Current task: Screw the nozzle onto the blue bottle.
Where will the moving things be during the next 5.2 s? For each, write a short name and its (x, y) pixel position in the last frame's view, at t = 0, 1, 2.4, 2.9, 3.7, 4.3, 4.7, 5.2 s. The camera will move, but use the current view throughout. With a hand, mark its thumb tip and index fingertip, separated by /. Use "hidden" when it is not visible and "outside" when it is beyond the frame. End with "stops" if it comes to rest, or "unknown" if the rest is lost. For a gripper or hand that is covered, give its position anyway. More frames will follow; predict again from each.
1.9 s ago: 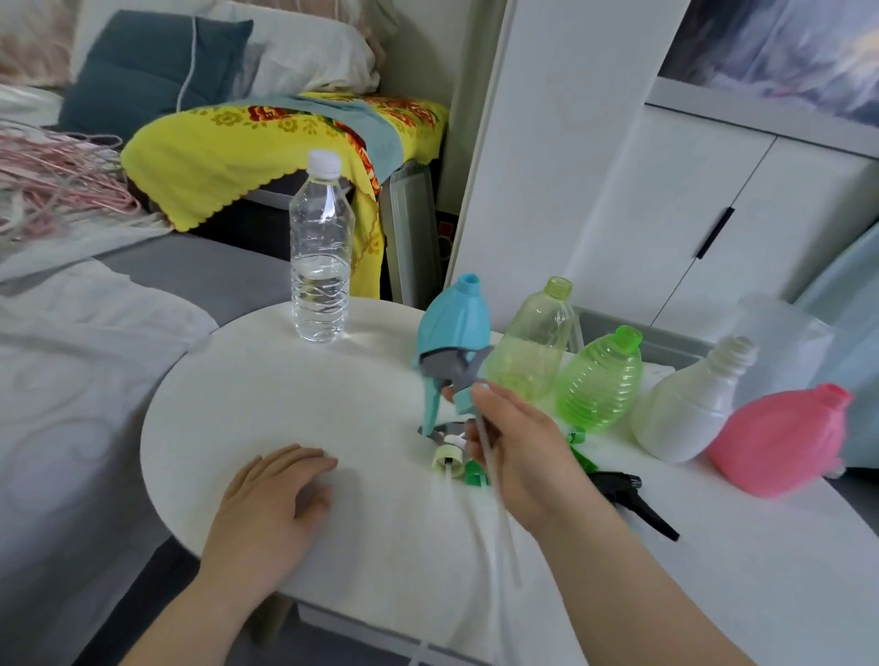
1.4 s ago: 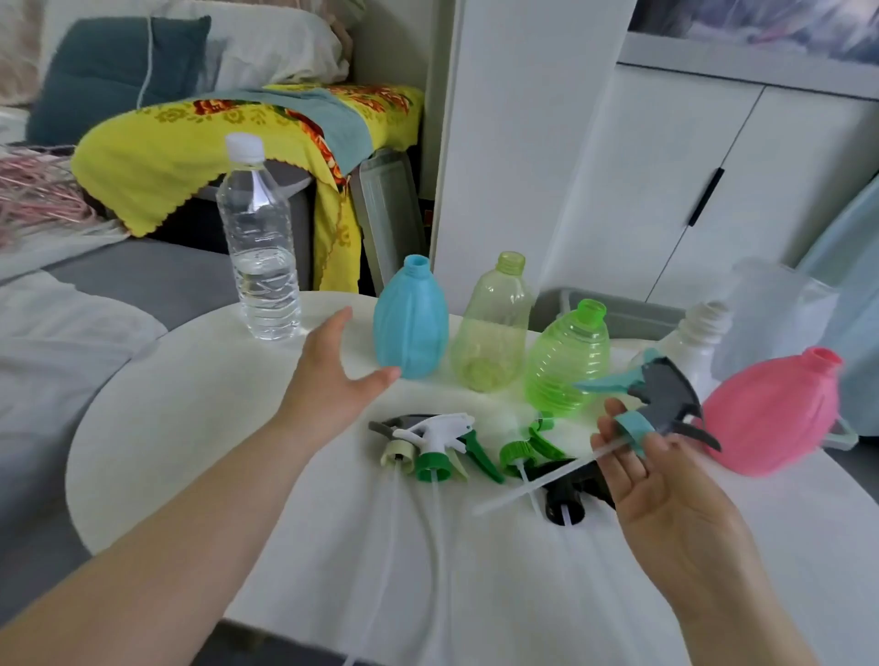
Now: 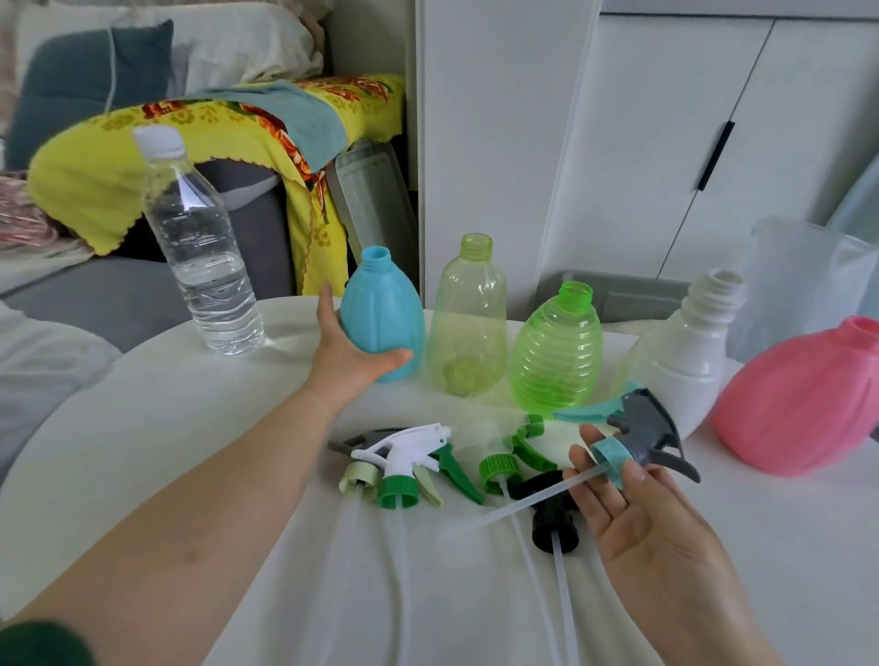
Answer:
blue bottle: (382, 316) (242, 494) (437, 565) (443, 551) (433, 546) (422, 545) (429, 525) (410, 495)
grey and blue spray nozzle: (637, 433) (801, 357) (553, 396) (483, 379) (532, 387) (516, 380) (550, 398) (550, 350)
left hand: (407, 350)/(329, 281) (270, 610)/(212, 426) outside/(405, 477) outside/(411, 476) outside/(403, 472) outside/(388, 476) (464, 658)/(388, 472) (430, 645)/(346, 450)
right hand: (625, 467)/(617, 451) (730, 390)/(741, 372) (448, 486)/(477, 433) (415, 478)/(432, 446) (398, 511)/(461, 437) (413, 474)/(449, 417) (441, 476)/(429, 436) (467, 391)/(482, 367)

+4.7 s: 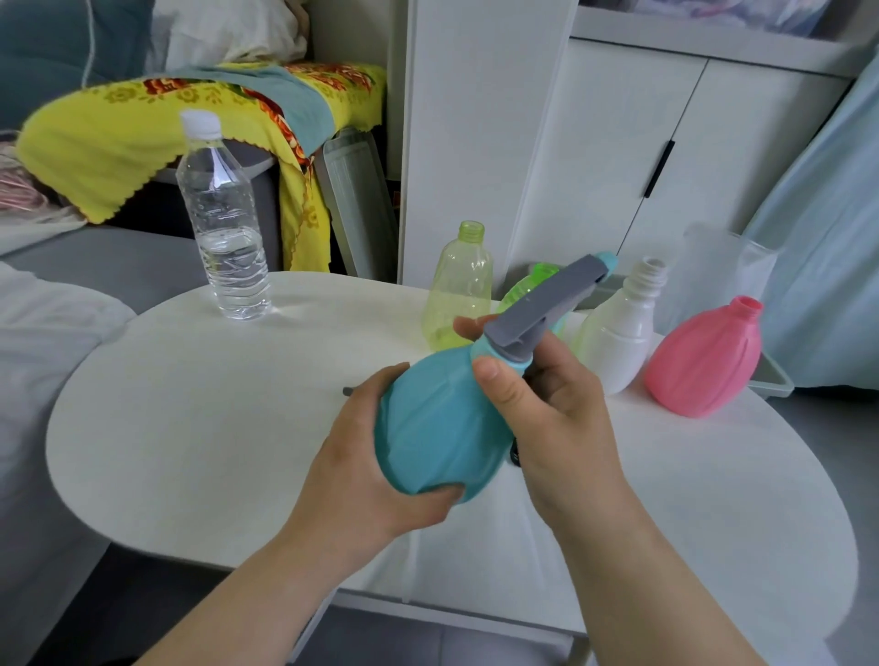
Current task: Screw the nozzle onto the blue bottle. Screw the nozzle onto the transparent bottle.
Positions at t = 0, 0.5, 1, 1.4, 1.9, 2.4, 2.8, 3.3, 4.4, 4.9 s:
blue bottle: (444, 426) (434, 402) (377, 285) (375, 302) stops
grey and blue spray nozzle: (543, 308) (536, 294) (403, 180) (385, 207) stops
grey and pale yellow spray nozzle: (360, 394) (360, 394) (360, 394) (360, 394) (360, 394) (360, 394) (362, 401) (345, 339) (683, 384) (708, 389)
left hand: (474, 499)/(425, 377) (454, 485)/(394, 365) (307, 414)/(300, 370) (318, 411)/(305, 367) (320, 409)/(307, 366) (321, 414)/(310, 373) (321, 414)/(308, 373) (313, 411)/(304, 369) (472, 328)/(426, 278) (503, 295)/(434, 238)
right hand: (474, 361)/(469, 335) (479, 324)/(491, 307) (381, 218)/(385, 201) (370, 240)/(377, 226) (393, 247)/(412, 228) (367, 388)/(374, 369) (337, 412)/(388, 394) (351, 331)/(350, 356) (664, 400)/(657, 398) (683, 407)/(671, 392)

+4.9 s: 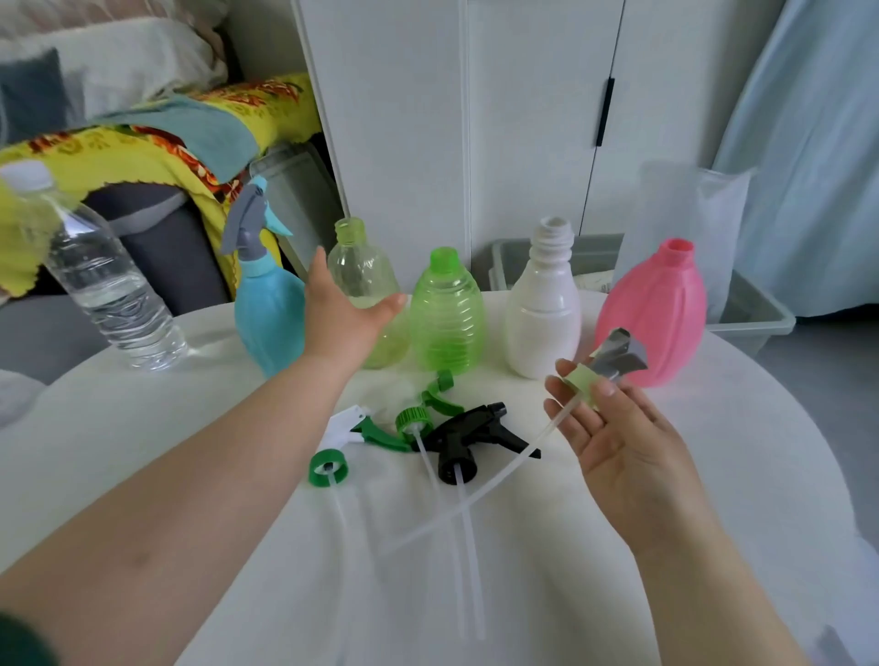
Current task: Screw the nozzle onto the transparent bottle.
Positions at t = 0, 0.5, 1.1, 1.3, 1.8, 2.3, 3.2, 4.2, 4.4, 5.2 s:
transparent yellowish bottle: (365, 288) (361, 303) (254, 445) (284, 463) (307, 465) (362, 478) (196, 470) (190, 464) stops
grey and pale yellow spray nozzle: (608, 364) (623, 355) (615, 370) (658, 366) (689, 356) (617, 320) (139, 310) (170, 300) (158, 300) (170, 297)
left hand: (403, 290)/(318, 242) (387, 307)/(332, 270) (284, 496)/(241, 366) (282, 529)/(276, 401) (303, 530)/(304, 401) (371, 566)/(363, 430) (233, 507)/(168, 426) (244, 499)/(161, 419) (242, 499)/(162, 417) (217, 504)/(173, 411)
right hand: (594, 388)/(580, 371) (616, 372)/(585, 358) (598, 364)/(581, 365) (639, 358)/(638, 357) (670, 349)/(663, 356) (573, 350)/(572, 355) (126, 385)/(125, 347) (133, 385)/(131, 344) (111, 389)/(108, 358) (97, 391)/(145, 327)

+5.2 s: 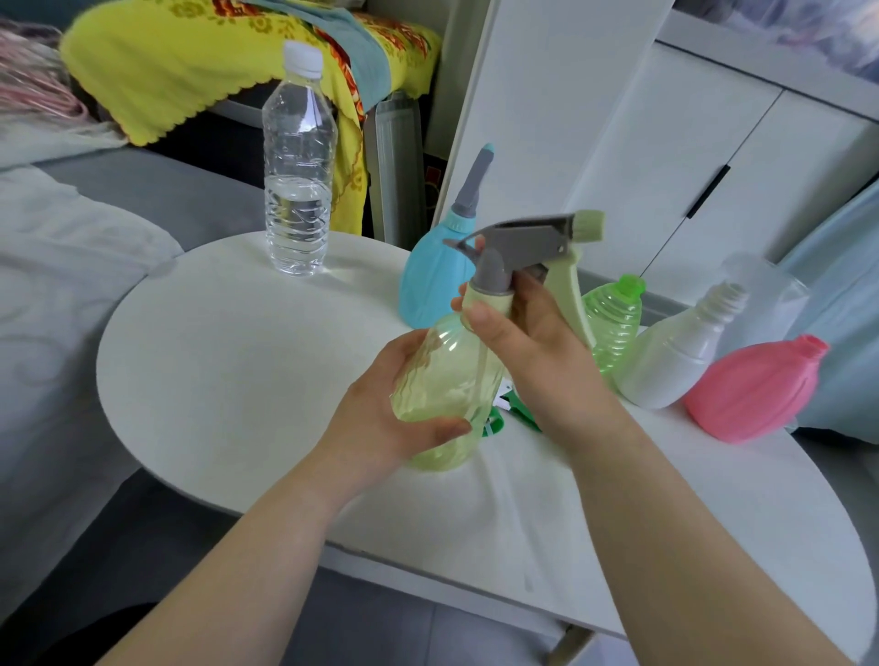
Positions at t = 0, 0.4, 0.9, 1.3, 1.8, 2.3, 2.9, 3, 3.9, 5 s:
transparent yellowish bottle: (448, 384) (452, 385) (448, 385) (449, 385) (445, 386) (450, 385) (462, 369) (462, 370) (457, 373) (435, 385)
grey and pale yellow spray nozzle: (525, 251) (521, 248) (517, 264) (492, 252) (492, 244) (494, 245) (494, 248) (497, 252) (517, 270) (515, 271)
left hand: (472, 430)/(447, 340) (471, 431)/(447, 341) (471, 431)/(446, 338) (472, 429)/(448, 338) (473, 430)/(448, 340) (475, 423)/(443, 340) (490, 415)/(435, 331) (491, 421)/(434, 322) (489, 426)/(444, 339) (439, 432)/(442, 334)
right hand: (455, 308)/(457, 261) (476, 310)/(477, 259) (464, 321)/(463, 279) (469, 319)/(510, 298) (443, 290)/(467, 279) (451, 304)/(455, 302) (457, 299)/(462, 297) (454, 302)/(459, 293) (452, 308)/(459, 296) (445, 314)/(436, 288)

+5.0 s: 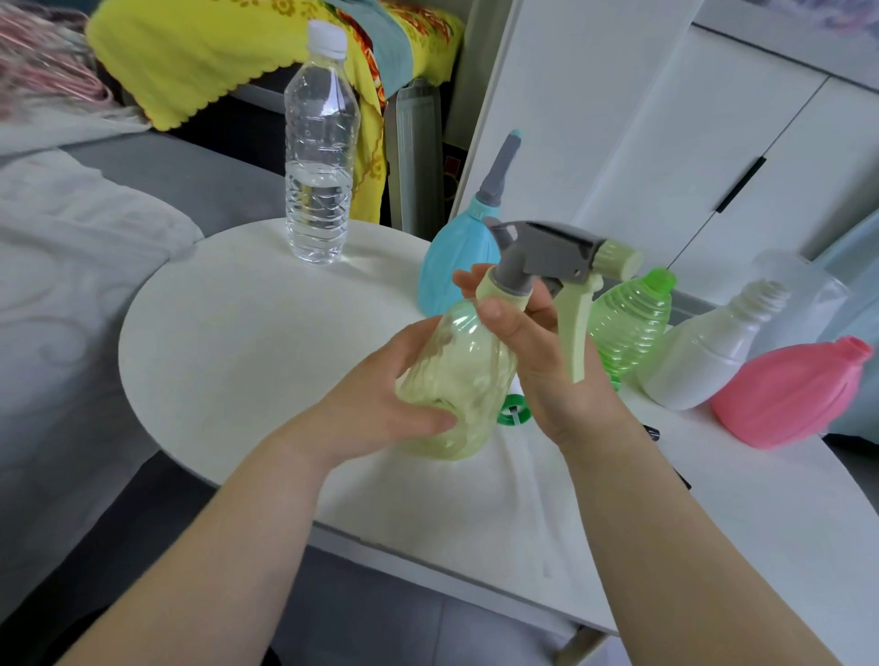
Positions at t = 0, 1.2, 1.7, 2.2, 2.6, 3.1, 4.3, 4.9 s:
transparent yellowish bottle: (457, 378) (473, 361) (472, 371) (476, 371) (482, 372) (482, 373) (556, 281) (538, 298)
grey and pale yellow spray nozzle: (547, 261) (544, 238) (544, 235) (540, 233) (541, 232) (550, 237) (638, 164) (602, 186)
left hand: (460, 426)/(466, 326) (504, 413)/(469, 338) (496, 429)/(456, 351) (496, 431)/(466, 341) (492, 436)/(471, 332) (492, 433)/(477, 338) (444, 394)/(438, 348) (448, 400)/(442, 353)
right hand: (472, 304)/(463, 277) (491, 297)/(477, 265) (480, 301)/(479, 275) (483, 294)/(487, 268) (502, 296)/(513, 289) (493, 285)/(511, 261) (589, 197)/(602, 182) (558, 223)/(577, 204)

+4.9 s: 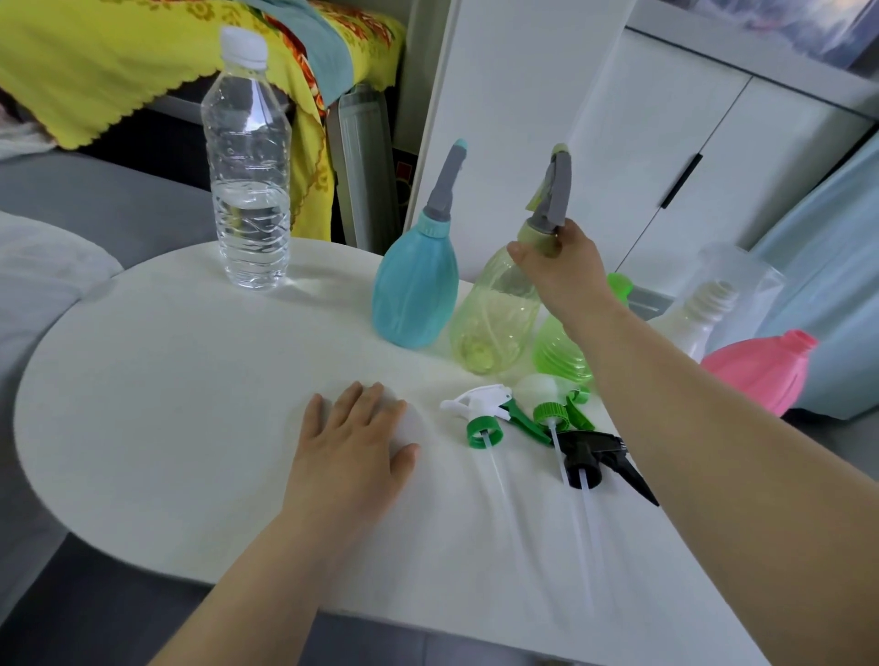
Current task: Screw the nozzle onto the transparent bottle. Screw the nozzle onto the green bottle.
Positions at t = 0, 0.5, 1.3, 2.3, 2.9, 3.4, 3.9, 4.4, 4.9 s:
green ribbed bottle: (566, 349) (566, 349) (566, 349) (566, 349) (650, 321) (558, 439) (501, 441) (501, 431) (494, 434)
white and green spray nozzle: (483, 411) (483, 411) (643, 373) outside outside outside outside (804, 341) (599, 348)
left hand: (410, 430)/(402, 378) (415, 434)/(404, 385) (419, 443)/(411, 398) (635, 299)/(598, 238) (662, 279)/(648, 258) (584, 382)/(591, 357) (545, 517)/(486, 356) (516, 501)/(497, 405) (512, 491)/(486, 398)
right hand: (511, 235)/(529, 213) (517, 339)/(520, 333) (609, 372)/(598, 384) (791, 441)/(792, 439) (856, 467)/(827, 448) (811, 442)/(815, 429) (858, 404)/(854, 386) (647, 349)/(666, 323) (527, 381)/(529, 353)

